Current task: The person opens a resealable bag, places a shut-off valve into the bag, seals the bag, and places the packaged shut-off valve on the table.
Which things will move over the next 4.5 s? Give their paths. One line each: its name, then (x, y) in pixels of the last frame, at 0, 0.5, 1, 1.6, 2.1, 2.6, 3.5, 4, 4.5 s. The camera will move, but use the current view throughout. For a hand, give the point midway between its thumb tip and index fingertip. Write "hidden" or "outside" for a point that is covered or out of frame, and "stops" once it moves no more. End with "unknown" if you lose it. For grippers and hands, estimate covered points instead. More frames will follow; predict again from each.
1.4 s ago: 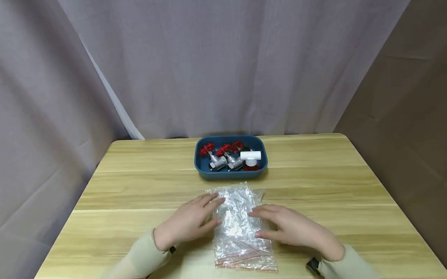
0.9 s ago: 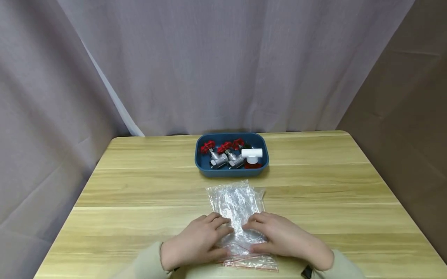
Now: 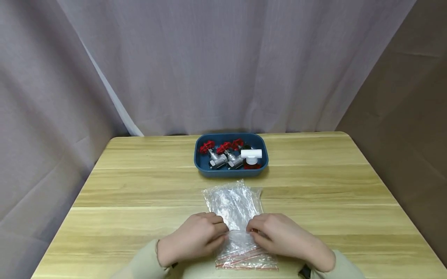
small clear resealable plastic bag: (236, 215) (237, 206) (236, 205) (231, 199) (229, 200) (223, 195) (214, 198) (211, 196) (210, 198)
left hand: (234, 234) (235, 207) (234, 200) (236, 192) (235, 190) (220, 180) (204, 186) stops
right hand: (256, 233) (256, 206) (253, 199) (244, 201) (242, 205) (242, 207) (241, 210) (233, 207) (242, 191)

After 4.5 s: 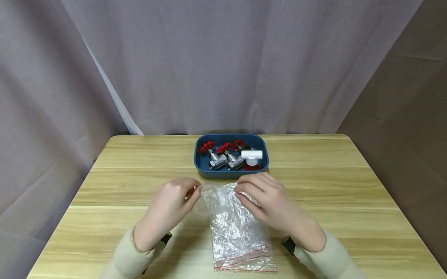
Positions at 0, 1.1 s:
small clear resealable plastic bag: (210, 199) (199, 200)
right hand: (243, 193) (249, 150)

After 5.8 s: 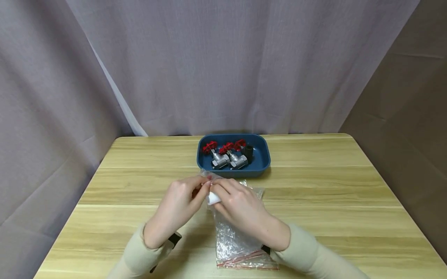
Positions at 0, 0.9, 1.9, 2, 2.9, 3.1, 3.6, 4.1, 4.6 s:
small clear resealable plastic bag: (211, 191) (221, 198) (225, 207) (223, 206) (223, 208) (222, 208) (220, 211) (217, 213) (214, 215)
white shut-off valve with red handwheel: (214, 198) hidden hidden hidden (227, 210) (226, 211) (222, 212) (215, 216) (214, 217)
left hand: (218, 183) (229, 186) (238, 194) (236, 200) (232, 208) (230, 206) (230, 205) (224, 207) (220, 206)
right hand: (218, 194) (225, 203) (227, 206) (227, 205) (226, 206) (227, 207) (230, 211) (223, 215) (220, 211)

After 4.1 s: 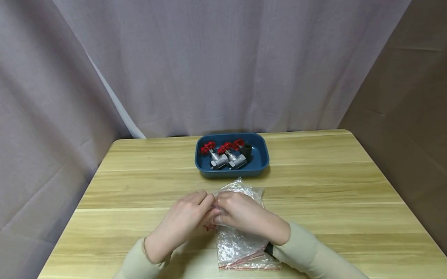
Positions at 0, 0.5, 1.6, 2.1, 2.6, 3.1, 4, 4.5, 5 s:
left hand: (223, 208) (219, 207) (213, 217) (204, 218) (205, 213) (206, 213) (202, 214) stops
right hand: (223, 216) (220, 212) (235, 211) (240, 209) (246, 208) (245, 208) (238, 211) stops

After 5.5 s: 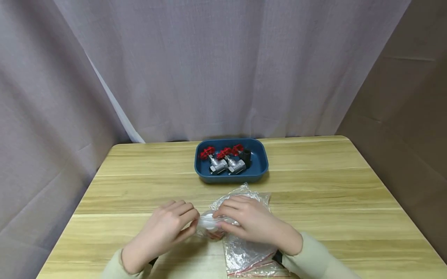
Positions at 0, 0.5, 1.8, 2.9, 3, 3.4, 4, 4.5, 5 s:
left hand: (204, 220) (206, 223) (215, 222) (205, 224) (204, 224) (205, 224) (221, 222) (210, 226) (207, 220)
right hand: (224, 220) (215, 222) (218, 222) (241, 221) (241, 221) (244, 221) (232, 220) (235, 224) (232, 217)

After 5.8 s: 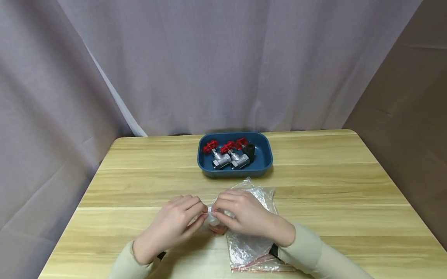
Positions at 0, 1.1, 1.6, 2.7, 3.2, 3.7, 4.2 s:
small clear resealable plastic bag: (215, 219) (212, 219) (215, 218) (293, 173) (297, 174) (290, 156) (290, 157)
white shut-off valve with red handwheel: (215, 220) (213, 220) (214, 216) (292, 171) (297, 174) (288, 157) (288, 157)
left hand: (214, 213) (204, 218) (210, 214) (220, 213) (221, 227) (223, 229) (235, 239)
right hand: (220, 213) (222, 210) (226, 215) (307, 175) (312, 179) (304, 164) (288, 202)

